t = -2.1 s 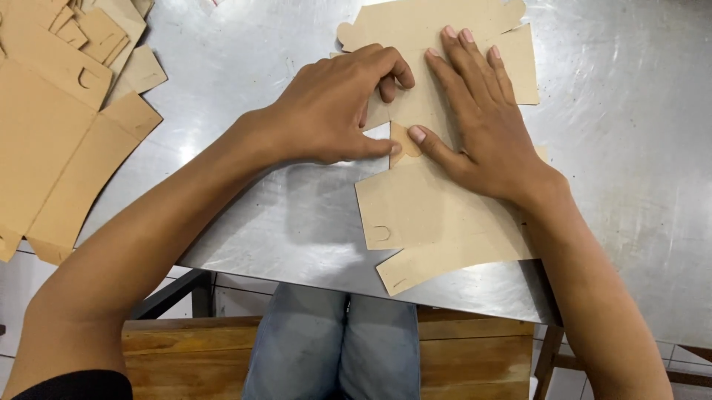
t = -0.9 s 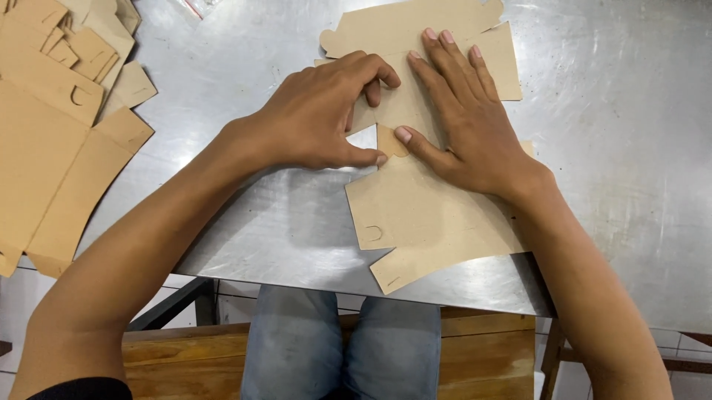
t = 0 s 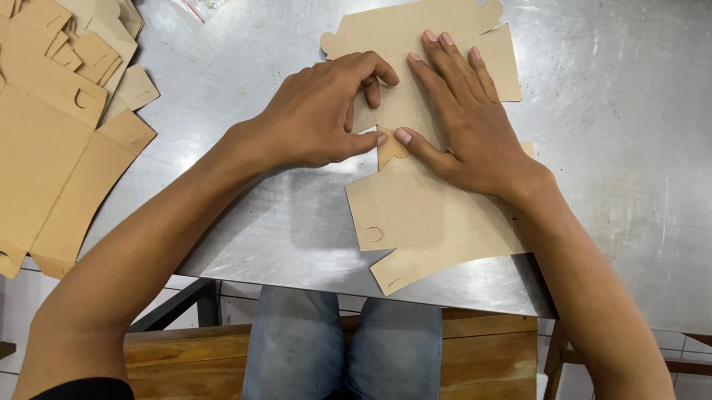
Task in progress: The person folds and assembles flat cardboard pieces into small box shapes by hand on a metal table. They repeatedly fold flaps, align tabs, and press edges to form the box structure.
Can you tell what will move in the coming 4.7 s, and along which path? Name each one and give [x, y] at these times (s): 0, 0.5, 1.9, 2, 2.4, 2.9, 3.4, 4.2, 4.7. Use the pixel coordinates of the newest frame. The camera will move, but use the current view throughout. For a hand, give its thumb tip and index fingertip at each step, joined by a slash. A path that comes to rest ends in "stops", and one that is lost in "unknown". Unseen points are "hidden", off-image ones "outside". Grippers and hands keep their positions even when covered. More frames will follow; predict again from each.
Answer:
flat die-cut cardboard box blank: [429, 150] [429, 150] [436, 146] [440, 147] [446, 137] [451, 57] [426, 73] [383, 107] [383, 108]
left hand: [383, 140]/[388, 91] [382, 168]/[391, 95] [379, 162]/[390, 109] [376, 162]/[390, 123] [377, 147]/[386, 137] [355, 36]/[348, 16] [364, 80]/[336, 99] [400, 161]/[434, 96] [405, 163]/[430, 110]
right hand: [399, 132]/[408, 56] [398, 132]/[408, 57] [453, 108]/[426, 61] [500, 102]/[455, 67] [518, 111]/[487, 104] [557, 85]/[554, 58] [486, 75]/[489, 81] [441, 111]/[449, 99] [444, 107]/[449, 81]

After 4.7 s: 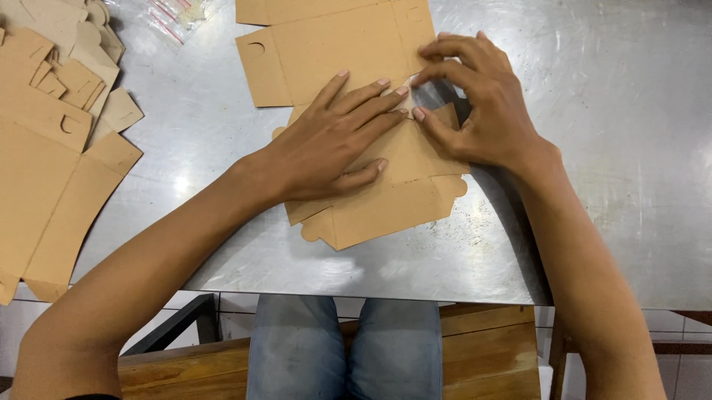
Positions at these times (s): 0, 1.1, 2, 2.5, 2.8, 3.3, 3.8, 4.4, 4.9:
left hand: [384, 165]/[403, 113] [390, 185]/[404, 149] [391, 185]/[401, 146] [391, 185]/[397, 145] [392, 185]/[396, 144] [391, 185]/[398, 144] [392, 185]/[401, 142] [392, 185]/[398, 145] [391, 185]/[397, 146]
right hand: [416, 110]/[418, 85] [418, 115]/[411, 49] [412, 134]/[410, 47] [413, 126]/[411, 47] [418, 109]/[416, 45] [416, 118]/[413, 46] [410, 143]/[410, 50] [418, 112]/[417, 44] [417, 120]/[417, 43]

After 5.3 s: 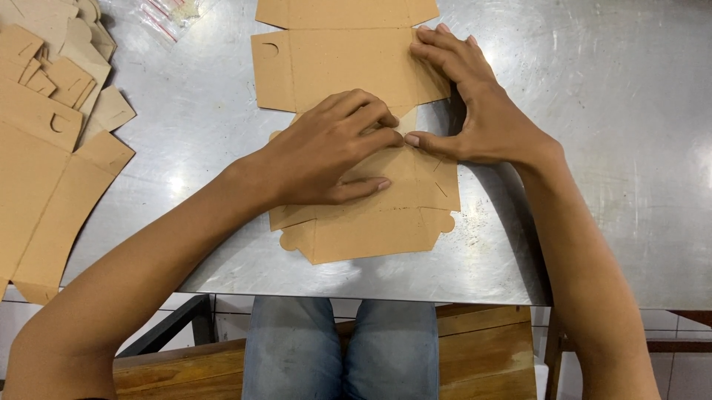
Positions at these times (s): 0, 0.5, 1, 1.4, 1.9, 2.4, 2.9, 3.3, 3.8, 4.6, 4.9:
flat die-cut cardboard box blank: [357, 121] [358, 121] [357, 121] [357, 121] [359, 123] [349, 123] [342, 126] [347, 124] [351, 127] stops
left hand: [390, 184]/[398, 142] [390, 184]/[394, 144] [389, 185]/[395, 145] [388, 183]/[394, 144] [313, 111]/[290, 107] [268, 160]/[257, 138] [282, 166]/[283, 140] [298, 136]/[293, 101] [295, 130]/[294, 100] [306, 161]/[307, 89] [296, 136]/[303, 85]
right hand: [407, 141]/[408, 47] [413, 115]/[412, 45] [415, 104]/[414, 45] [408, 131]/[410, 49] [408, 129]/[408, 53] [404, 96]/[390, 62] [321, 92]/[317, 87] [317, 105]/[314, 93] [309, 123]/[303, 107] stops

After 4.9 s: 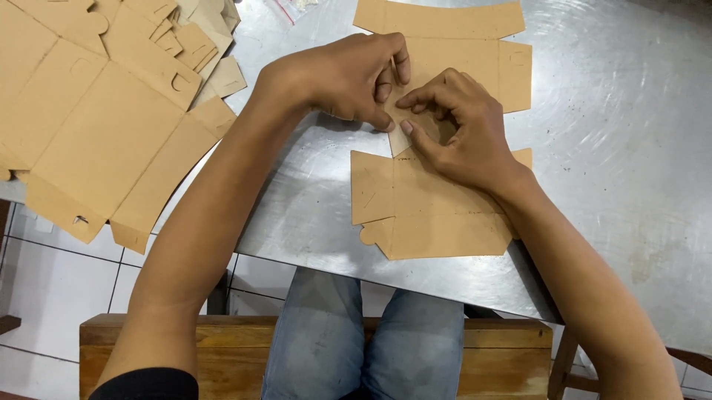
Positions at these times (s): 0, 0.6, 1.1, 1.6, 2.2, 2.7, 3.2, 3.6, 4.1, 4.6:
flat die-cut cardboard box blank: [442, 130] [441, 131] [440, 130] [440, 130] [441, 128] [441, 130] [441, 129] [443, 128] [441, 131] [471, 112]
left hand: [385, 131]/[399, 84] [384, 139]/[400, 90] [391, 156]/[404, 95] [386, 134]/[402, 92] [382, 125]/[399, 90] [384, 134]/[395, 89] [388, 145]/[398, 89] [382, 119]/[400, 92] [375, 136]/[407, 111] [437, 85]/[430, 65]
right hand: [403, 121]/[403, 107] [404, 122]/[402, 107] [404, 121]/[405, 107] [404, 120]/[403, 105] [452, 103]/[448, 99] unknown

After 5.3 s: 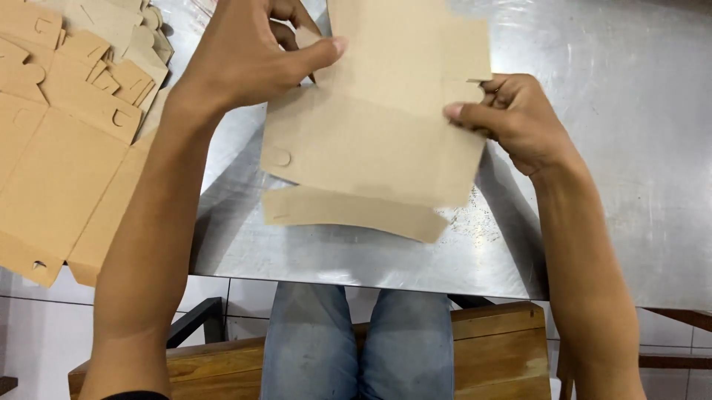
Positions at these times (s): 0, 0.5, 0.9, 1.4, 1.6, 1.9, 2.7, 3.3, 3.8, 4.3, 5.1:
flat die-cut cardboard box blank: [378, 111] [373, 142] [368, 145] [363, 151] [354, 162] stops
left hand: [334, 46]/[315, 33] [403, 124]/[397, 63] [414, 163]/[415, 71] [408, 178]/[407, 111] [403, 156]/[394, 127] [403, 129]/[401, 122] [398, 108]/[405, 96] [403, 116]/[401, 108] stops
right hand: [446, 114]/[457, 114] [444, 101]/[455, 114] [430, 107]/[425, 74] [414, 131]/[443, 40] [409, 145]/[429, 50] [410, 137]/[428, 51] [418, 120]/[430, 51] [410, 153]/[427, 71] [421, 113]/[448, 70] [424, 108]/[453, 67] [410, 147]/[445, 66]

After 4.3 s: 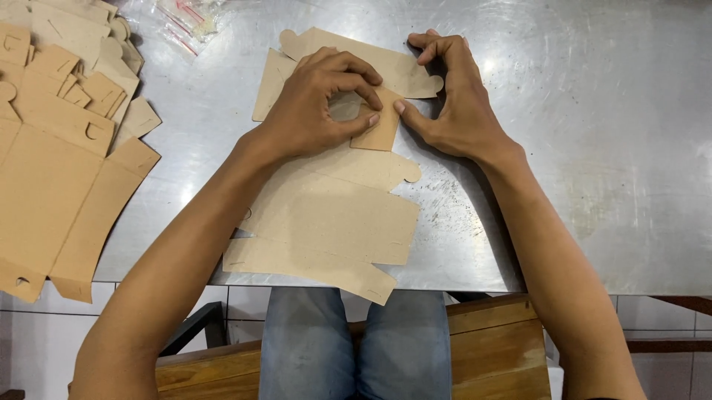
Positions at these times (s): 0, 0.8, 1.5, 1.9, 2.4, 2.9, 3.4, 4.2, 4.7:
flat die-cut cardboard box blank: [332, 164] [331, 167] [331, 167] [329, 168] [330, 168] [332, 168] [381, 169] [388, 172] [389, 172]
left hand: [378, 115]/[378, 111] [378, 116]/[378, 110] [379, 116]/[379, 111] [377, 107]/[374, 96] outside/[251, 6] [284, 36]/[264, 53] [324, 91]/[314, 57] [338, 102]/[338, 74] [340, 119]/[334, 74]
right hand: [398, 106]/[423, 63] [385, 146]/[415, 63] [399, 94]/[424, 53] [385, 135]/[402, 65] [385, 147]/[391, 65] [391, 116]/[378, 85] [402, 126]/[388, 142] [384, 128]/[360, 108] [374, 133]/[359, 108]

